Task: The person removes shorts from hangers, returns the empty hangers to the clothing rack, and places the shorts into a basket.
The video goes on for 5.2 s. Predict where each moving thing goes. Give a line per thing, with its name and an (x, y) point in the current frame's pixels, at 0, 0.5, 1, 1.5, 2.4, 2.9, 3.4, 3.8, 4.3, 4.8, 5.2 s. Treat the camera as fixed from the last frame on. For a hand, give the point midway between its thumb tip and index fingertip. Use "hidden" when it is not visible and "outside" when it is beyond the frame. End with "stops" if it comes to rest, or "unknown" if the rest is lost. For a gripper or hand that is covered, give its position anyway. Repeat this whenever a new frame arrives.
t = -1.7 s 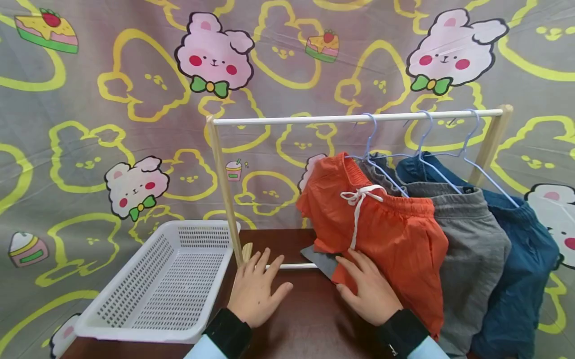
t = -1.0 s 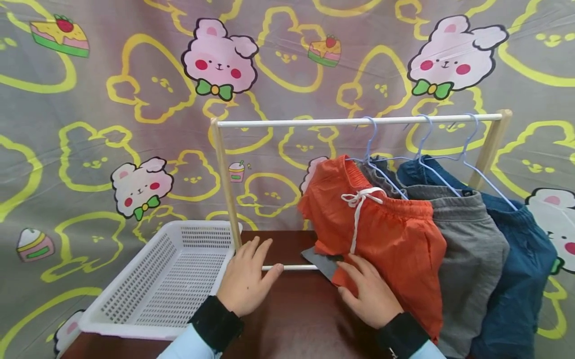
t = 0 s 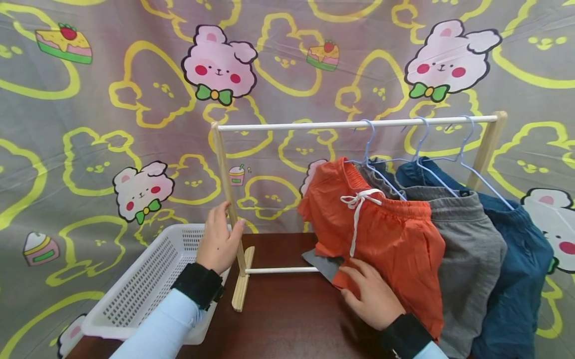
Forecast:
orange drawstring shorts: (376, 237) (376, 237) (376, 237) (376, 237) (376, 237) (376, 237) (376, 237) (376, 237) (376, 237) (376, 237) (361, 239)
left hand: (235, 211) (226, 195) (233, 188) (234, 187) (232, 191) stops
right hand: (341, 281) (341, 282) (340, 283) (338, 284) (334, 278) (334, 269) (355, 242) (370, 227) (396, 211) (406, 206) (400, 209)

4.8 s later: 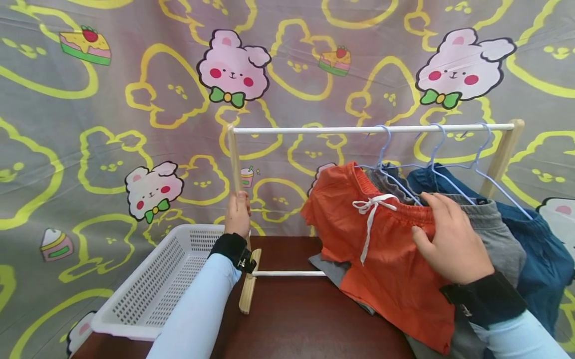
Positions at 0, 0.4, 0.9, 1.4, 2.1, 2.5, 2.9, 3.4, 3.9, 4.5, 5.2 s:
orange drawstring shorts: (381, 244) (376, 243) (371, 242) (369, 241) (370, 241) (365, 236) (349, 253) (340, 275) (337, 288) (335, 293) (339, 292)
light blue wire hanger: (379, 169) (377, 168) (374, 167) (373, 168) (375, 165) (374, 159) (358, 187) (343, 216) (334, 235) (325, 244) (328, 239)
right hand: (420, 212) (414, 214) (407, 215) (407, 218) (420, 213) (423, 209) (411, 224) (400, 242) (389, 256) stops

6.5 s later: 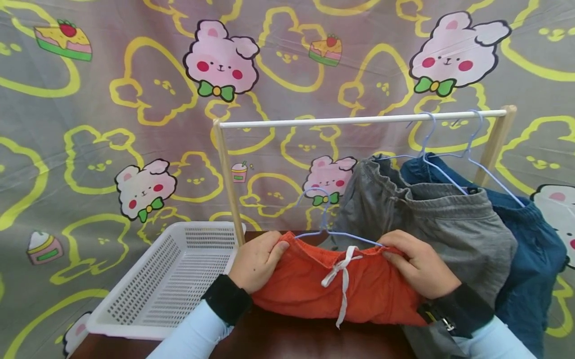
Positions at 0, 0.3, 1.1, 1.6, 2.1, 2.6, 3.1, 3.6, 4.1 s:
orange drawstring shorts: (332, 287) (334, 286) (334, 288) (333, 287) (330, 283) (325, 277) (322, 275) (318, 275) (317, 280)
light blue wire hanger: (324, 231) (326, 230) (323, 232) (318, 230) (310, 226) (301, 218) (297, 216) stops
left hand: (284, 249) (285, 248) (292, 248) (287, 244) (279, 240) (273, 235) (270, 231) (267, 226) (271, 232)
right hand: (380, 251) (379, 249) (379, 250) (382, 250) (390, 254) (396, 255) (398, 259) (399, 262) (392, 257)

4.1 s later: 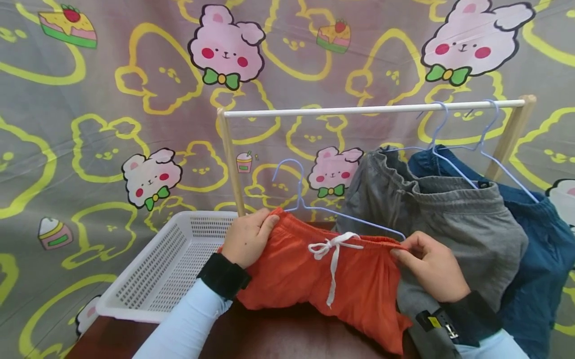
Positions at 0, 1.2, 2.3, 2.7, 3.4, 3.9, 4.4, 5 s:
orange drawstring shorts: (320, 273) (323, 290) (313, 301) (312, 301) (307, 303) (302, 305) stops
light blue wire hanger: (301, 207) (314, 215) (322, 223) (324, 224) (330, 221) (341, 217) (350, 209) (350, 203)
left hand: (274, 224) (284, 231) (292, 234) (293, 236) (281, 240) (270, 239) (263, 243) (270, 250)
right hand: (397, 252) (385, 261) (393, 253) (398, 251) (409, 246) (422, 242) (432, 239) (431, 236)

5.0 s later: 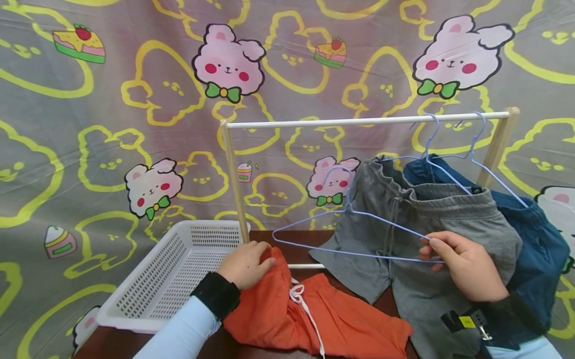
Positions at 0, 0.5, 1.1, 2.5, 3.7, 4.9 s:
light blue wire hanger: (349, 209) (361, 186) (379, 152) (360, 161) stops
left hand: (271, 256) (275, 257) (276, 255) (273, 250) (245, 209) (217, 211)
right hand: (427, 240) (434, 229) (439, 206) (410, 224) (402, 234) (388, 245)

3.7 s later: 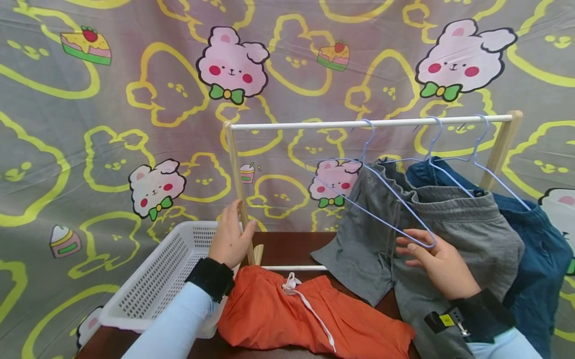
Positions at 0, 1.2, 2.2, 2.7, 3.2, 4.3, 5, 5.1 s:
orange drawstring shorts: (309, 318) (309, 318) (309, 318) (309, 318) (309, 318) (283, 313) stops
left hand: (247, 210) (220, 212) (159, 260) (142, 278) stops
right hand: (405, 236) (390, 247) (369, 256) (363, 262) (340, 279) (275, 308) (280, 304) (282, 302)

